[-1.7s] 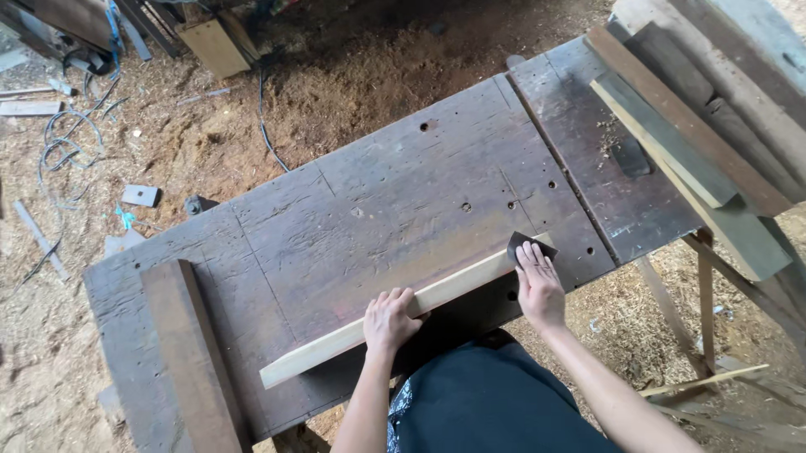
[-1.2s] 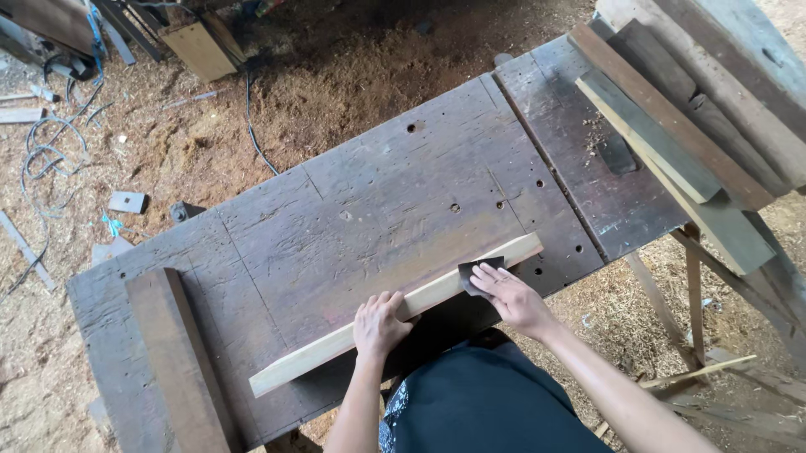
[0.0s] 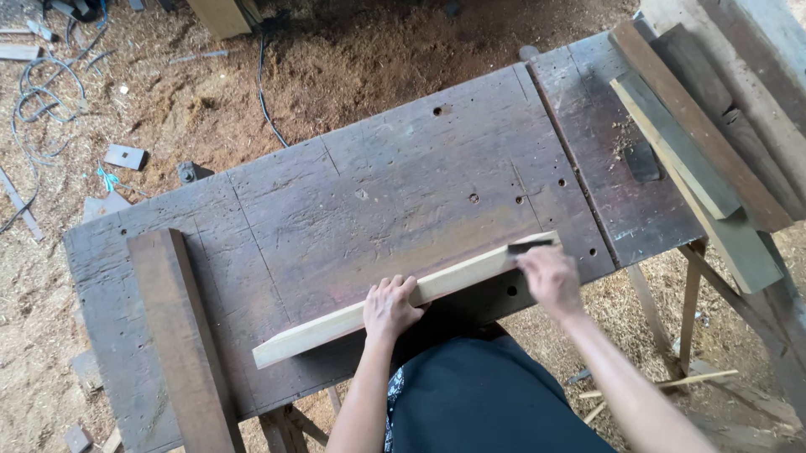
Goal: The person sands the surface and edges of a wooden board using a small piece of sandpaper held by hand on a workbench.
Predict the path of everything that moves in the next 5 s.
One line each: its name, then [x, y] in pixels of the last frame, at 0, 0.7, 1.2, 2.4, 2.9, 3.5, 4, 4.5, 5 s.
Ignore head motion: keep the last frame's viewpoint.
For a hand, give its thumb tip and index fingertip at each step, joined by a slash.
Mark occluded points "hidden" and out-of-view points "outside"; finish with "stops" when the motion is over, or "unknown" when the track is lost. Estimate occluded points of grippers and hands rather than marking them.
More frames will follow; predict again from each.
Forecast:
small dark piece of sandpaper: [530, 248] [529, 245] [507, 256] [513, 252] [504, 247] [545, 228] [547, 239] [512, 244] [458, 273]
right hand: [522, 263]/[519, 263] [527, 255]/[524, 254] [506, 268]/[507, 266] [500, 245]/[512, 263] [497, 254]/[511, 259] [530, 238]/[540, 242] [528, 254]/[524, 236] [499, 257]/[493, 246] [465, 295]/[450, 281]

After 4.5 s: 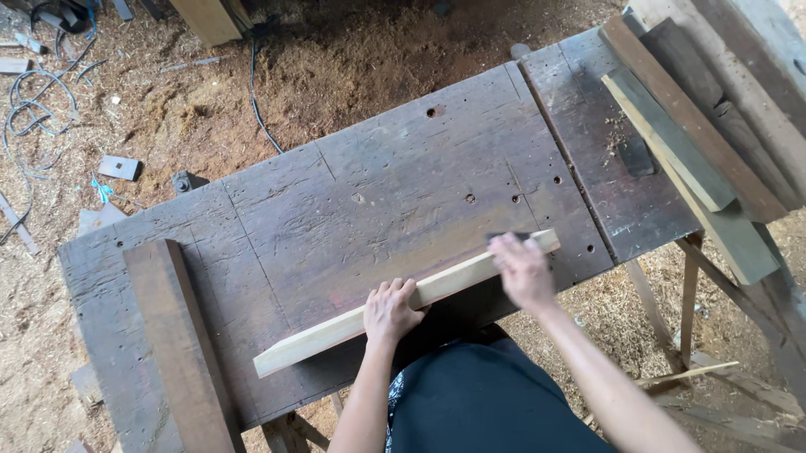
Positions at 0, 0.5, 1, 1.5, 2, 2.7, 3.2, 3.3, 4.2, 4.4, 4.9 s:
long pale wooden board with tapered ends: [407, 301] [406, 302] [404, 301] [405, 300] [405, 302] [403, 300] [404, 301] [404, 302] [413, 298] [421, 295] [435, 296]
small dark piece of sandpaper: [508, 242] [455, 273] [452, 279] [465, 268] [449, 274] [494, 257] [479, 268] [506, 255] [506, 254] [481, 259] [466, 268]
right hand: [496, 255]/[489, 245] [464, 294]/[447, 281] [461, 299]/[446, 284] [470, 293]/[455, 279] [452, 296]/[438, 275] [489, 278]/[476, 260] [485, 292]/[468, 274] [503, 277]/[487, 264] [503, 274]/[489, 254] [487, 284]/[467, 263] [469, 292]/[455, 280]

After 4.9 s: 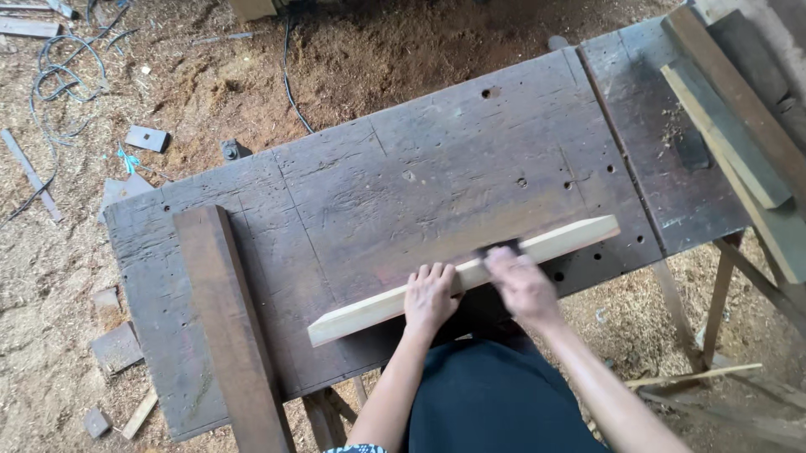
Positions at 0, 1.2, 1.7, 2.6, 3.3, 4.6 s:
long pale wooden board with tapered ends: [463, 277] [439, 270] [439, 269] [441, 268] [436, 271] [438, 274]
small dark piece of sandpaper: [499, 252] [505, 235] [463, 248] [530, 220] [511, 234] [449, 268]
left hand: [458, 296]/[450, 273] [436, 289]/[428, 262] [437, 285]/[429, 263] [436, 287]/[428, 262] [435, 286]/[425, 264] [424, 281]/[424, 268]
right hand: [499, 277]/[485, 263] [486, 253]/[484, 236] [456, 269]/[453, 250] [513, 233]/[508, 223] [502, 254]/[496, 237] [463, 289]/[448, 267]

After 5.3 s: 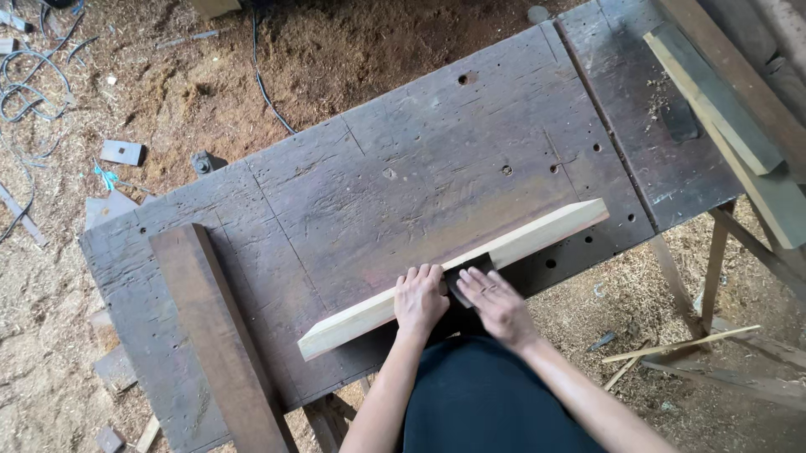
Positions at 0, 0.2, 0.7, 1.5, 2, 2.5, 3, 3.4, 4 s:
small dark piece of sandpaper: [469, 274] [522, 240] [469, 264] [539, 218] [549, 220] [479, 258] [479, 270] [481, 263] [537, 223]
left hand: [440, 286]/[440, 273] [448, 292]/[439, 275] [452, 291]/[440, 273] [453, 292]/[437, 277] [457, 292]/[441, 279] [451, 291]/[436, 277] [442, 291]/[440, 273] [453, 291]/[439, 273] [460, 289]/[452, 260]
right hand: [487, 291]/[467, 273] [506, 270]/[494, 251] [483, 277]/[470, 263] [526, 238]/[519, 223] [535, 234]/[531, 221] [482, 284]/[471, 271] [497, 294]/[474, 281] [491, 284]/[477, 267] [524, 245]/[518, 226]

